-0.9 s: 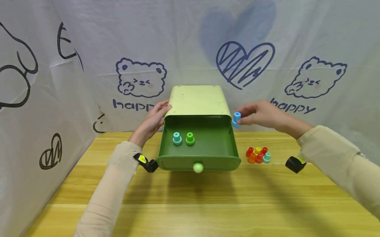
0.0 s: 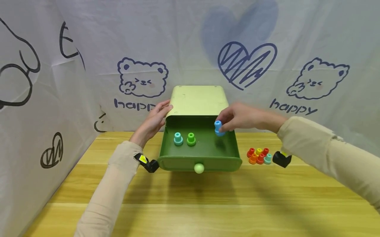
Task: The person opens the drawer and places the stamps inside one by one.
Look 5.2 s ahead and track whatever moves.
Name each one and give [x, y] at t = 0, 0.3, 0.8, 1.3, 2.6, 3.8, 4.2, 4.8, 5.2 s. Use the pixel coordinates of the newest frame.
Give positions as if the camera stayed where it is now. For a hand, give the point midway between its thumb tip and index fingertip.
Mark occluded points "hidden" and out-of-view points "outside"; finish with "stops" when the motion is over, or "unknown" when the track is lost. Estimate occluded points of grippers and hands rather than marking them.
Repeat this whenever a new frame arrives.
blue stamp: [219, 128] [213, 133] [207, 138] [205, 138] [207, 135] stops
green top drawer: [200, 151] [200, 151] [200, 151] [200, 151] [200, 151] [200, 150] [201, 149] [201, 138] [200, 130]
right hand: [215, 129] [211, 135] [205, 138] [203, 139] [208, 163] [196, 171] [198, 167] [198, 151] [197, 140]

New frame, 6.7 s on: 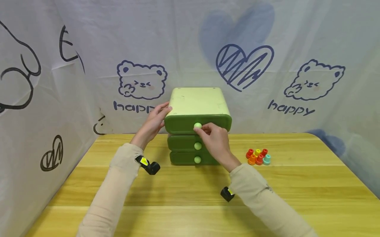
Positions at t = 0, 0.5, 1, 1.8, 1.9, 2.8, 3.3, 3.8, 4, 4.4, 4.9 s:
green middle drawer: [198, 143] [198, 143] [198, 143] [197, 143] [197, 143] [198, 147] [198, 151] [198, 157] [198, 158] [198, 160] [198, 162]
right hand: [195, 129] [195, 131] [201, 143] [195, 148] [195, 148] [195, 153] [196, 161] [195, 170] [196, 172] [196, 176] [196, 181]

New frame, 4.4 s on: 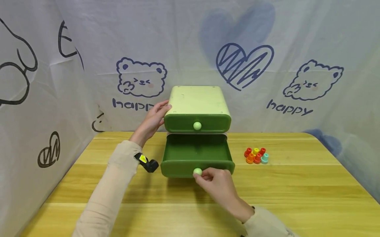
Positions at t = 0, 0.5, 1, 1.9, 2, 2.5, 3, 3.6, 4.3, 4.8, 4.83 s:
teal stamp: [265, 159] [265, 159] [265, 159] [265, 159] [265, 159] [265, 159] [265, 159] [265, 159] [271, 155] [258, 147] [257, 147]
right hand: [195, 174] [195, 179] [195, 180] [235, 150] [242, 146] [261, 141] [263, 148] [260, 154] [265, 151] [253, 143] [252, 143]

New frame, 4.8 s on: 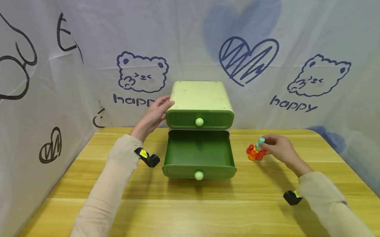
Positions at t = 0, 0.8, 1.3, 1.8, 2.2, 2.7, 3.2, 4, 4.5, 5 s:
teal stamp: [260, 144] [240, 140] [224, 140] [205, 147] [194, 150] [190, 154] stops
right hand: [254, 140] [235, 138] [220, 140] [202, 147] [193, 149] [188, 152] [189, 153] [195, 146] [219, 132] [254, 128]

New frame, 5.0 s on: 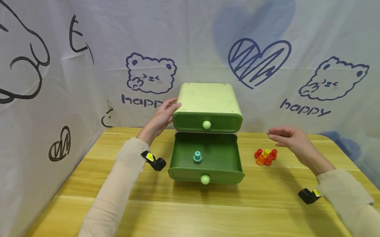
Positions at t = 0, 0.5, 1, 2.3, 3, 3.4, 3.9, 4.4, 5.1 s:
red stamp: [268, 161] [268, 161] [268, 161] [273, 158] [265, 151] [256, 148] [248, 147] [238, 146] [218, 154]
right hand: [263, 132] [269, 145] [264, 153] [267, 155] [258, 147] [250, 145] [243, 145] [233, 145] [216, 153]

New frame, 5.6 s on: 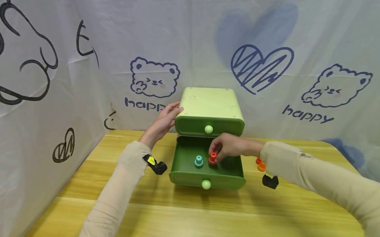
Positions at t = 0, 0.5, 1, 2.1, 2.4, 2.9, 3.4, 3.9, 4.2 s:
red stamp: [213, 159] [205, 161] stops
right hand: [211, 158] [204, 159] [203, 159] [229, 141] [243, 141] [255, 148] [259, 154] [258, 160] [258, 162]

